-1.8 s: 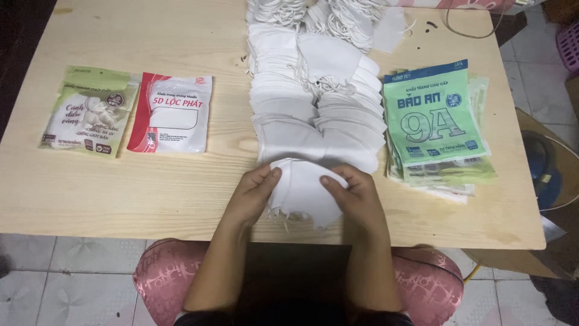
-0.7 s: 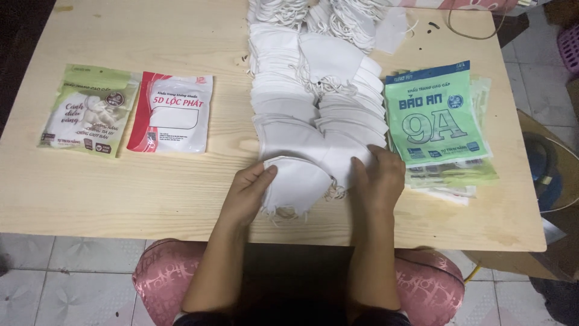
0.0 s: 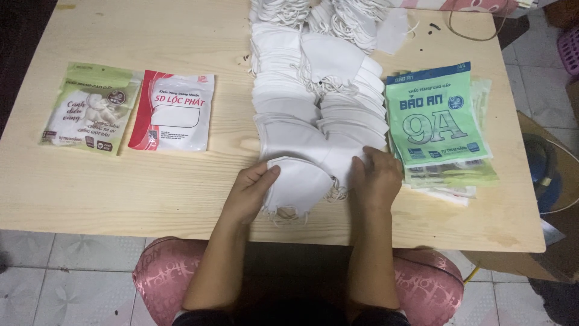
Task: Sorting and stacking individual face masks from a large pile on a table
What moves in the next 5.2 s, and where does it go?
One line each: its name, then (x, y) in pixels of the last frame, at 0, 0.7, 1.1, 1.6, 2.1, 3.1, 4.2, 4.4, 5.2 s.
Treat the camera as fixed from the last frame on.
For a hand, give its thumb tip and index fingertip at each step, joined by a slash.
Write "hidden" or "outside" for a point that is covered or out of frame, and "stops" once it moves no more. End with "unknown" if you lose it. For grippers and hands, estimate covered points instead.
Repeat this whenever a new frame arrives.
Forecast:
white folded face mask: (346, 158) (344, 158) (366, 154) (316, 185) (300, 186) hidden hidden hidden hidden
white folded face mask: hidden hidden hidden hidden (353, 154) (375, 157) (304, 192) hidden hidden
right hand: (359, 158)/(367, 149) (356, 159)/(364, 151) (391, 156)/(396, 153) (331, 169)/(334, 169) (318, 170)/(320, 165) (406, 168)/(413, 171) (321, 173)/(326, 170) (352, 154)/(358, 153) (355, 158)/(360, 151)

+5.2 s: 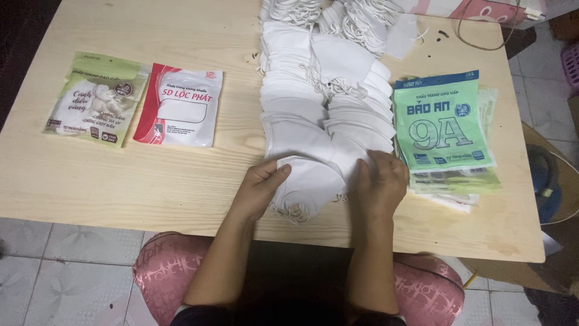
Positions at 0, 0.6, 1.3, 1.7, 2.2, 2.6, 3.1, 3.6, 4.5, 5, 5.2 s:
stack of white face masks: (308, 186) (306, 186) (302, 187) (304, 191) (297, 213) (302, 215) (305, 217) (303, 216) (299, 195) (287, 182) (283, 181)
white folded face mask: (354, 154) (370, 160) (320, 190) (310, 192) hidden hidden hidden hidden hidden hidden hidden
white folded face mask: hidden hidden hidden hidden (302, 149) (302, 150) (300, 150) (303, 149) (377, 139) (323, 175) (317, 170)
left hand: (286, 168)/(293, 164) (285, 168)/(292, 163) (289, 166)/(297, 161) (291, 169)/(298, 163) (280, 195)/(290, 182) (291, 195)/(301, 185) (291, 201)/(301, 191) (292, 200)/(302, 193) (280, 177)/(288, 173) (276, 164)/(283, 155) (277, 159)/(285, 151)
right hand: (363, 161)/(368, 154) (399, 164)/(403, 164) (335, 172)/(340, 168) (329, 170)/(332, 169) (324, 160)/(343, 143) (316, 159)/(329, 150) (311, 160)/(327, 151) (325, 162)/(332, 159) (404, 160)/(414, 162) (349, 169)/(356, 165) (344, 166)/(349, 166)

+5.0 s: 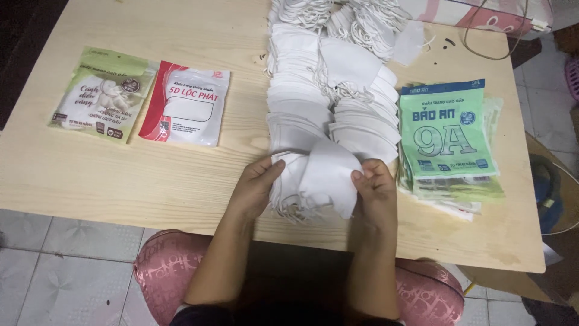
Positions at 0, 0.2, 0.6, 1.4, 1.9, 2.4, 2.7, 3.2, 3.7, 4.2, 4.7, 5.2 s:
stack of white face masks: (292, 183) (289, 181) (291, 183) (305, 182) (307, 183) (311, 183) (310, 181) (304, 180) (264, 156) (230, 149) (266, 184) (289, 189)
white folded face mask: (329, 177) (323, 172) (318, 169) (320, 181) (318, 183) hidden hidden hidden hidden hidden hidden hidden
white folded face mask: hidden hidden hidden hidden hidden hidden hidden hidden hidden (304, 155) (362, 161) (295, 186)
left hand: (283, 164)/(290, 156) (283, 159)/(291, 152) (288, 161)/(294, 152) (287, 160)/(293, 149) (290, 164)/(295, 150) (289, 166)/(293, 148) (295, 174)/(292, 141) (288, 173)/(297, 167) (251, 159)/(253, 143) (213, 153)/(207, 140) (256, 180)/(260, 167) (277, 183)/(280, 174)
right hand: (355, 171)/(362, 168) (350, 169)/(355, 168) (343, 167)/(347, 167) (345, 170)/(352, 168) (345, 176)/(349, 172) (324, 182)/(332, 163) (347, 166)/(355, 160) (364, 157)/(370, 152) (352, 151)/(357, 148) (317, 167)/(329, 147) (382, 160)/(384, 154) (313, 178)/(314, 174)

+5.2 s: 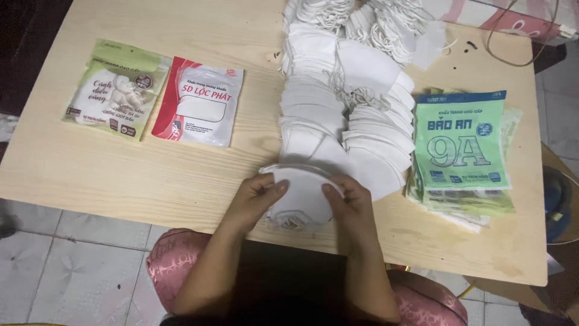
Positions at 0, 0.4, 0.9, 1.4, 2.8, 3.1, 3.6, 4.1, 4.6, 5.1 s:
stack of white face masks: (299, 194) (284, 182) (282, 191) (309, 203) (253, 168) (274, 179) (323, 179) (321, 177) (321, 171) (319, 166)
white folded face mask: (327, 156) (331, 162) (355, 163) (406, 197) hidden hidden hidden hidden hidden hidden
white folded face mask: hidden hidden hidden hidden (308, 165) (330, 170) (338, 190) (326, 181) hidden hidden
left hand: (287, 187)/(290, 178) (267, 172)/(273, 167) (262, 179)/(269, 172) (298, 183)/(303, 191) (216, 151)/(227, 147) (240, 159)/(248, 156) (304, 154)/(314, 154) (298, 158)/(308, 158) (301, 153)/(308, 148) (299, 147)/(304, 139)
right hand: (324, 185)/(324, 181) (338, 169)/(351, 161) (380, 171)/(384, 168) (418, 193)/(416, 188) (312, 175)/(317, 144) (332, 165)/(335, 161) (354, 179)/(354, 179) (341, 172)/(341, 176) (377, 175)/(389, 157) (377, 167)/(378, 163)

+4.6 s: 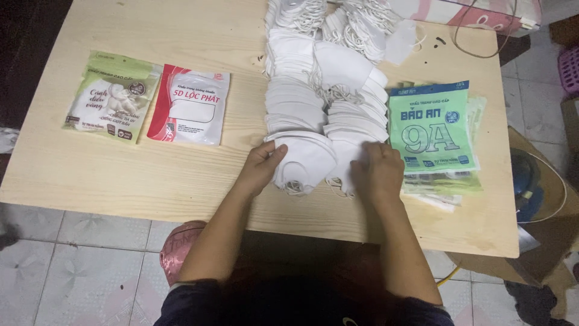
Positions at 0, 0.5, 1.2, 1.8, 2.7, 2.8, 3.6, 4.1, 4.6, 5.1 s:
stack of white face masks: (304, 162) (302, 158) (304, 169) (309, 176) (296, 160) (296, 160) (308, 179) (312, 181) (298, 161) (304, 169)
white folded face mask: (348, 161) (344, 161) (321, 176) (315, 181) hidden hidden hidden hidden hidden hidden
white folded face mask: hidden hidden hidden hidden (351, 163) (362, 157) (318, 182) (316, 182) hidden hidden
white folded face mask: hidden hidden hidden hidden hidden hidden hidden hidden (345, 157) (365, 181)
left hand: (285, 147)/(291, 142) (283, 142)/(287, 135) (284, 152)/(295, 150) (293, 164)/(301, 159) (270, 145)/(277, 137) (272, 147)/(278, 138) (292, 159)/(303, 152) (296, 166)/(304, 159) (274, 148)/(279, 139) (283, 155)/(290, 147)
right hand: (356, 164)/(366, 147) (355, 156)/(355, 153) (330, 161)/(334, 155) (321, 166)/(324, 160) (364, 160)/(371, 157) (380, 152)/(390, 149) (325, 170)/(330, 159) (321, 168)/(326, 157) (351, 158)/(357, 147) (377, 167)/(386, 161)

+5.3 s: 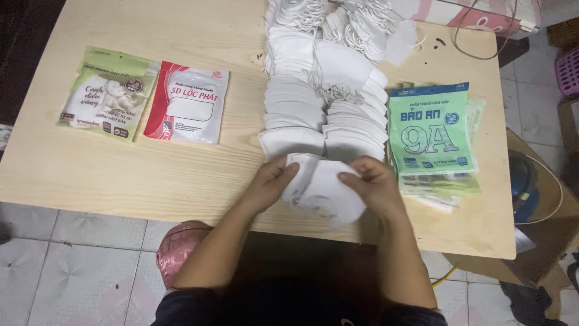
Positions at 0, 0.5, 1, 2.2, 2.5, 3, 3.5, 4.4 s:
stack of white face masks: (303, 178) (315, 187) (311, 179) (302, 177) (307, 180) (311, 183) (306, 171) (305, 171)
white folded face mask: hidden (352, 149) (349, 153) (326, 184) (320, 183) (316, 186) hidden hidden
left hand: (294, 165)/(301, 158) (301, 171)/(311, 171) (289, 167)/(297, 164) (289, 161)/(296, 154) (291, 164)/(299, 159) (296, 167)/(301, 162) (285, 156)/(292, 151) (285, 157)/(289, 150)
right hand: (340, 177)/(346, 170) (326, 178)/(331, 172) (352, 151)/(358, 143) (328, 174)/(332, 171) (324, 173)/(328, 172) (320, 173)/(322, 169) (357, 152)/(371, 144) (395, 146)/(396, 144)

